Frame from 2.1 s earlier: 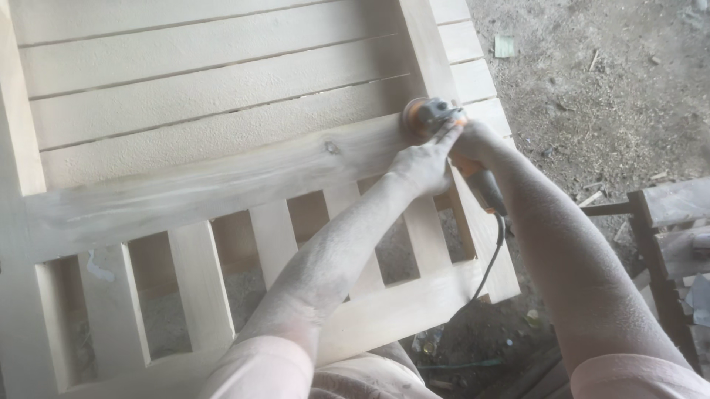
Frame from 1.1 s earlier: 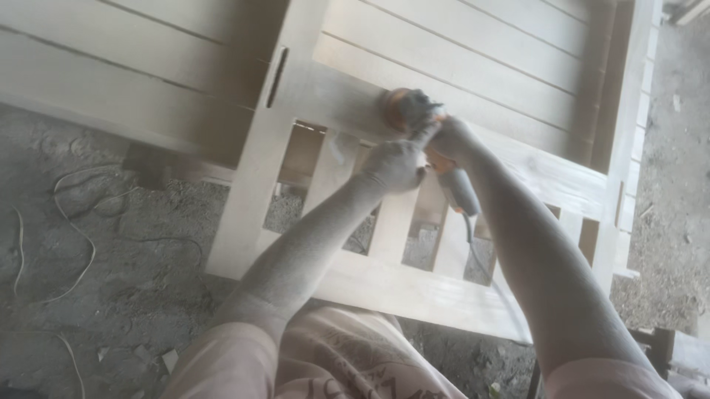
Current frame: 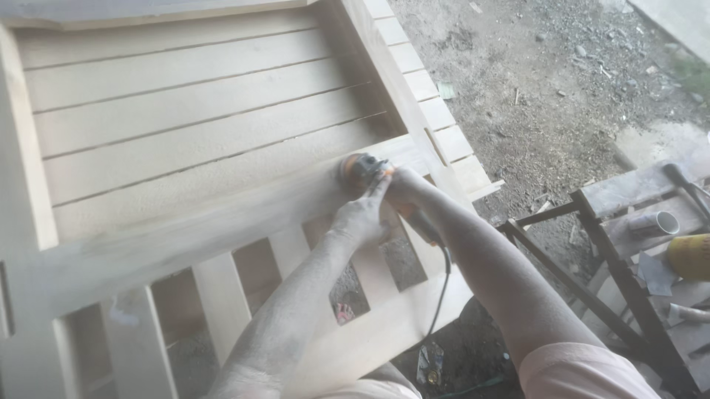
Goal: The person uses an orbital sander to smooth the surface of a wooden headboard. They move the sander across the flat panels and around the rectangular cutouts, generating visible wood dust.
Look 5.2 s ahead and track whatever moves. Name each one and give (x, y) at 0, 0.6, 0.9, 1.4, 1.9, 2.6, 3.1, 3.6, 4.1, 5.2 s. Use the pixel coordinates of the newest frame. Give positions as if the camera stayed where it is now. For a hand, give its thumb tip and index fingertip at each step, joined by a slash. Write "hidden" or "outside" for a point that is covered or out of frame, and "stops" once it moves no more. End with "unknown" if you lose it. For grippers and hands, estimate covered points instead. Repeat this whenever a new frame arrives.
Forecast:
orange and gray corded sander: (388, 191) (404, 198) (305, 201) (100, 233) (199, 209) (347, 165) (316, 167) (181, 200) (260, 179) (239, 160)
left hand: (382, 222)/(384, 170) (395, 222)/(397, 175) (282, 251)/(286, 200) (83, 293)/(46, 246) (163, 263)/(161, 205) (320, 196)/(332, 148) (285, 192)/(296, 149) (154, 257)/(149, 215) (12, 330)/outside (26, 304)/outside
right hand: (391, 201)/(386, 190) (400, 210)/(395, 182) (308, 202)/(320, 194) (115, 226)/(135, 221) (207, 208)/(225, 203) (363, 181)/(362, 171) (325, 177)/(330, 168) (193, 211)/(209, 201) (249, 192)/(265, 183) (226, 172)/(233, 157)

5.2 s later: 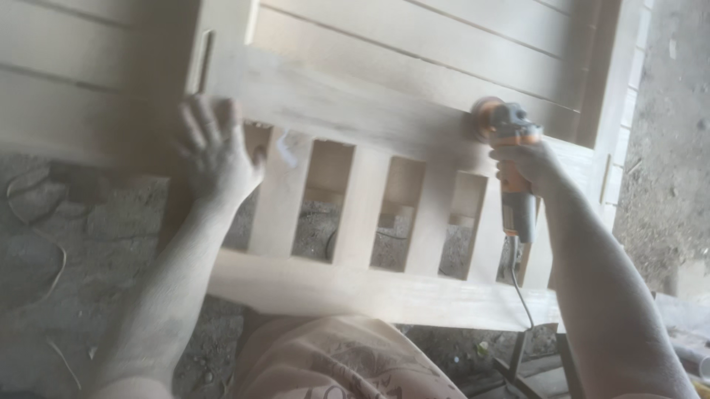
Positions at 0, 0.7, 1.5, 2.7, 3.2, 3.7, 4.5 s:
orange and gray corded sander: (511, 153) (308, 70) (547, 176) (402, 150) (455, 163) (411, 150) (425, 162)
left hand: (261, 145)/(223, 94) (232, 115)/(199, 82) (171, 131)/(149, 118) (130, 89)/(81, 61) (137, 88)/(80, 58) (147, 74)/(89, 39) (156, 63)/(90, 26)
right hand: (494, 155)/(500, 142) (291, 86)/(291, 73) (532, 175)/(539, 173) (391, 168)/(412, 148) (435, 175)/(453, 165) (392, 167)/(404, 153) (407, 177)/(422, 162)

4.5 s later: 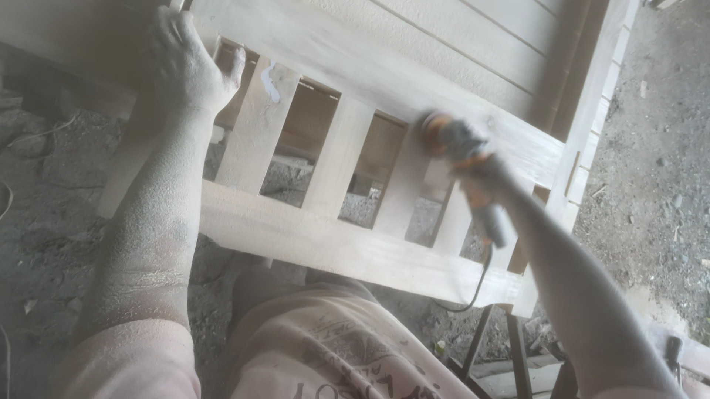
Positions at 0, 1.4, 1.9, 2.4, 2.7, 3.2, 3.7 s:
orange and gray corded sander: (467, 163) (399, 130) (495, 178) (361, 90) (298, 88) (235, 284) (433, 330)
left hand: (232, 49)/(180, 7) (229, 69)/(184, 31) (190, 91)/(124, 61) (159, 67)/(99, 28) (109, 55)/(97, 14) (146, 30)/(160, 17) (201, 159)/(189, 145)
right hand: (451, 175)/(462, 163) (393, 143)/(405, 132) (498, 183)/(507, 178) (343, 102)/(359, 91) (281, 112)/(292, 94) (239, 303)/(250, 275) (406, 326)/(418, 306)

